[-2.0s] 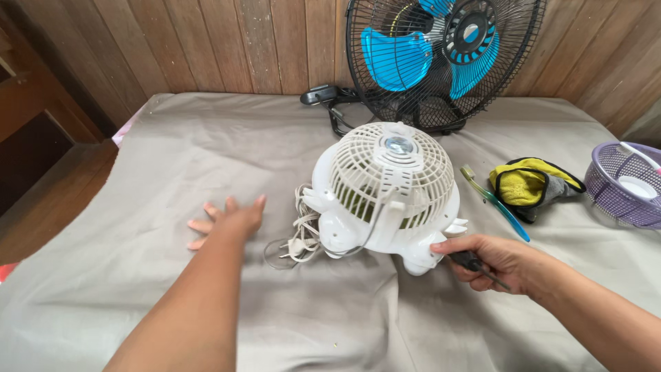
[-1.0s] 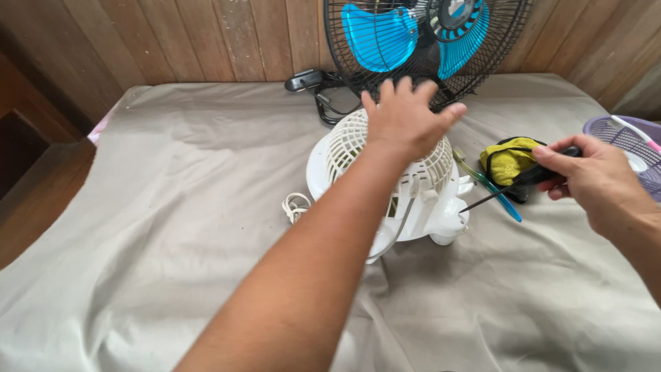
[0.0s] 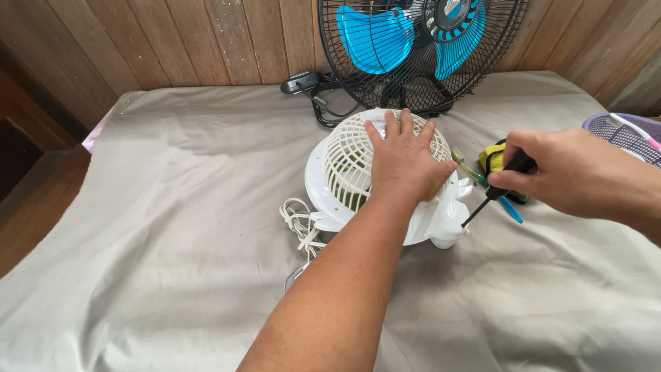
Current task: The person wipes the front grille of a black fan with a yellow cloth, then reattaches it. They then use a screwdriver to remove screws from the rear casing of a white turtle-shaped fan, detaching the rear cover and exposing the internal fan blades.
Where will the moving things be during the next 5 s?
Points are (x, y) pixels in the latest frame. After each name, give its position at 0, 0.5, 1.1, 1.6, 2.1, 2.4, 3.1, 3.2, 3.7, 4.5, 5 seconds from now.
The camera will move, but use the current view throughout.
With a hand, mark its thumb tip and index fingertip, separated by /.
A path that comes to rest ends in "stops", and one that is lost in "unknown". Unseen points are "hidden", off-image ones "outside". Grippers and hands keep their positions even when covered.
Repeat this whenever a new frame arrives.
black-handled screwdriver: (501, 186) (479, 184) (487, 185) (501, 191) (503, 194) (504, 196) (508, 184) (503, 187) (499, 182) (490, 184) (493, 185)
right hand: (492, 182)/(516, 171) (462, 182)/(487, 165) (491, 201)/(461, 183) (483, 176)/(496, 160) (506, 208)/(476, 165) (484, 173)/(504, 167) (494, 164)/(530, 174) (478, 170)/(501, 153) (484, 202)/(458, 157) (499, 197)/(470, 169) (491, 191)/(470, 164)

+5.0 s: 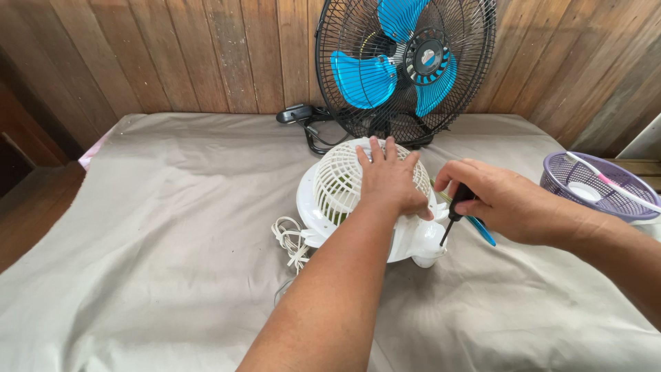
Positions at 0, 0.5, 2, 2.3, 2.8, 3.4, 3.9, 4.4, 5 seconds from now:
white turtle-shaped fan: (370, 205) (368, 201) (369, 187) (369, 187) (364, 187) (366, 200) stops
black-handled screwdriver: (458, 207) (463, 198) (477, 200) (470, 199) (451, 195) (460, 194) stops
left hand: (425, 219)/(416, 153) (424, 210)/(415, 155) (419, 195)/(432, 189) (420, 195)/(430, 189) (421, 194)/(432, 187) (465, 208)/(469, 181) (469, 219)/(470, 194) (472, 226)/(468, 203) (466, 218)/(472, 190)
right hand: (456, 211)/(438, 189) (448, 190)/(470, 186) (470, 183)/(488, 189) (461, 185)/(481, 188) (439, 178)/(456, 170) (461, 172)/(467, 170) (469, 191)/(472, 171) (466, 180)/(472, 173) (470, 186)/(458, 161)

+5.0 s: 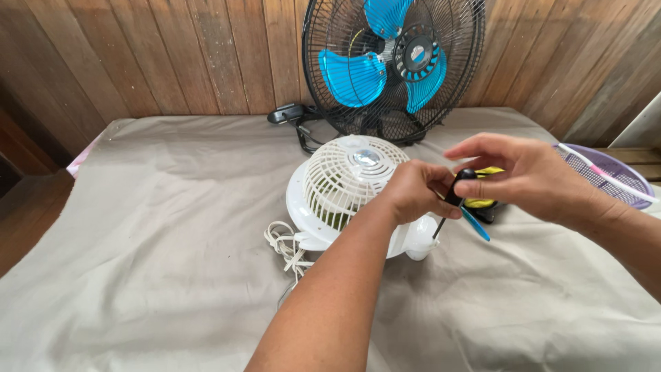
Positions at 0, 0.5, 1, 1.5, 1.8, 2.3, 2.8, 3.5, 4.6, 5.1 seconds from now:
right hand: (461, 188)/(448, 163) (464, 192)/(451, 184) (461, 180)/(457, 167) (463, 180)/(462, 172) (470, 187)/(455, 178) (473, 183)/(454, 171) (464, 180)/(455, 171) (474, 177)/(484, 173) (467, 187)/(463, 176) (468, 191)/(463, 177)

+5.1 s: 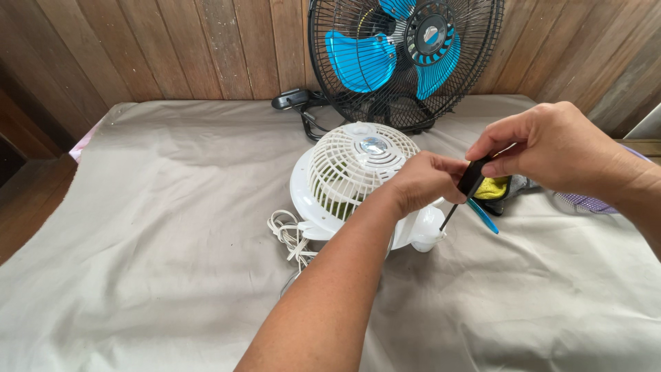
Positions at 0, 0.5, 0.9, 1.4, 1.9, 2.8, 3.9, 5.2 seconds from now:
white turtle-shaped fan: (365, 191) (365, 191) (365, 191) (365, 191) (368, 177) (369, 179) (367, 180) (364, 182)
black-handled screwdriver: (466, 187) (466, 183) (465, 181) (496, 162) (497, 201) (481, 192) (483, 185) (448, 187)
left hand: (469, 198)/(478, 172) (467, 199)/(475, 174) (478, 198)/(479, 175) (442, 177)/(461, 165) (428, 189)/(409, 137) (408, 187)/(410, 145) (410, 189)/(409, 145) (414, 185)/(409, 145)
right hand: (483, 171)/(478, 158) (482, 175)/(465, 159) (479, 173)/(455, 153) (519, 148)/(512, 134) (497, 202)/(500, 194) (474, 180)/(484, 184) (478, 168)/(490, 175) (432, 173)/(457, 167)

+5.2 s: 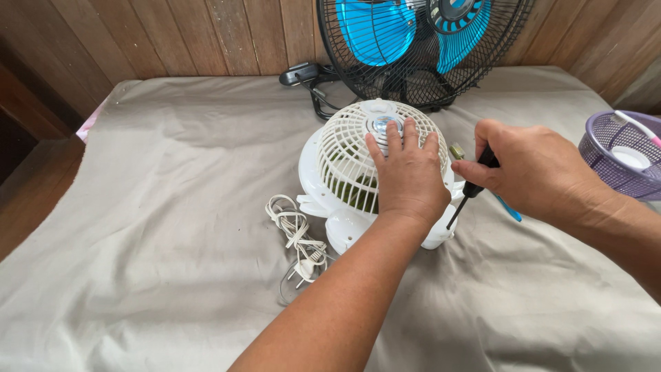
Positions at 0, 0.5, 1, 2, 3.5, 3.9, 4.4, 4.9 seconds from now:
black-handled screwdriver: (475, 184) (489, 187) (481, 191) (491, 187) (486, 191) (476, 197) (475, 194) (481, 195)
left hand: (434, 179)/(430, 134) (433, 178)/(431, 132) (466, 200)/(468, 182) (497, 201)/(501, 172) (478, 213)/(494, 186) (468, 219)/(488, 187) (470, 219)/(490, 188) (476, 214)/(494, 183)
right hand: (457, 168)/(487, 160) (475, 166)/(506, 168) (466, 158)/(495, 154) (517, 151)/(525, 140) (500, 177)/(484, 164) (491, 181)/(494, 166) (484, 183)/(476, 166) (496, 178)/(476, 166)

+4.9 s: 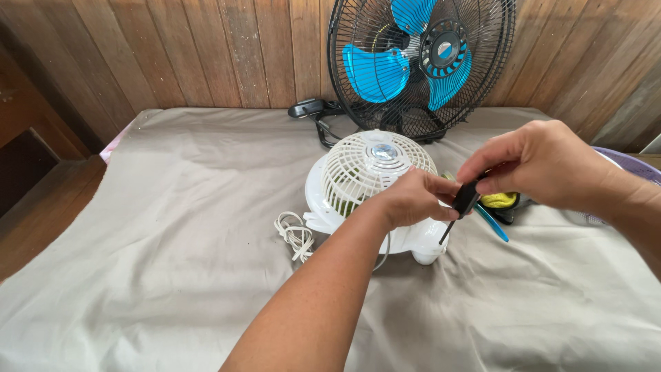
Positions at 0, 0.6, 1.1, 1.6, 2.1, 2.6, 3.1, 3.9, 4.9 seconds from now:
white turtle-shaped fan: (378, 197) (378, 197) (378, 197) (378, 197) (378, 197) (378, 197) (378, 197) (390, 207) (393, 196)
black-handled screwdriver: (461, 206) (460, 207) (464, 205) (461, 204) (456, 210) (480, 182) (531, 213) (496, 201) (549, 171)
left hand: (458, 223)/(473, 199) (457, 228)/(463, 205) (453, 220)/(461, 200) (455, 226)/(460, 198) (456, 232)/(468, 204) (438, 217)/(464, 191) (391, 174)/(326, 147) (395, 175)/(321, 186) (449, 214)/(439, 179)
right hand: (470, 190)/(455, 180) (476, 177)/(487, 174) (474, 181)/(486, 175) (470, 189)/(477, 177) (468, 199)/(460, 188) (499, 156)/(489, 144) (499, 225)/(477, 232) (477, 210)/(477, 218) (508, 189)/(476, 202)

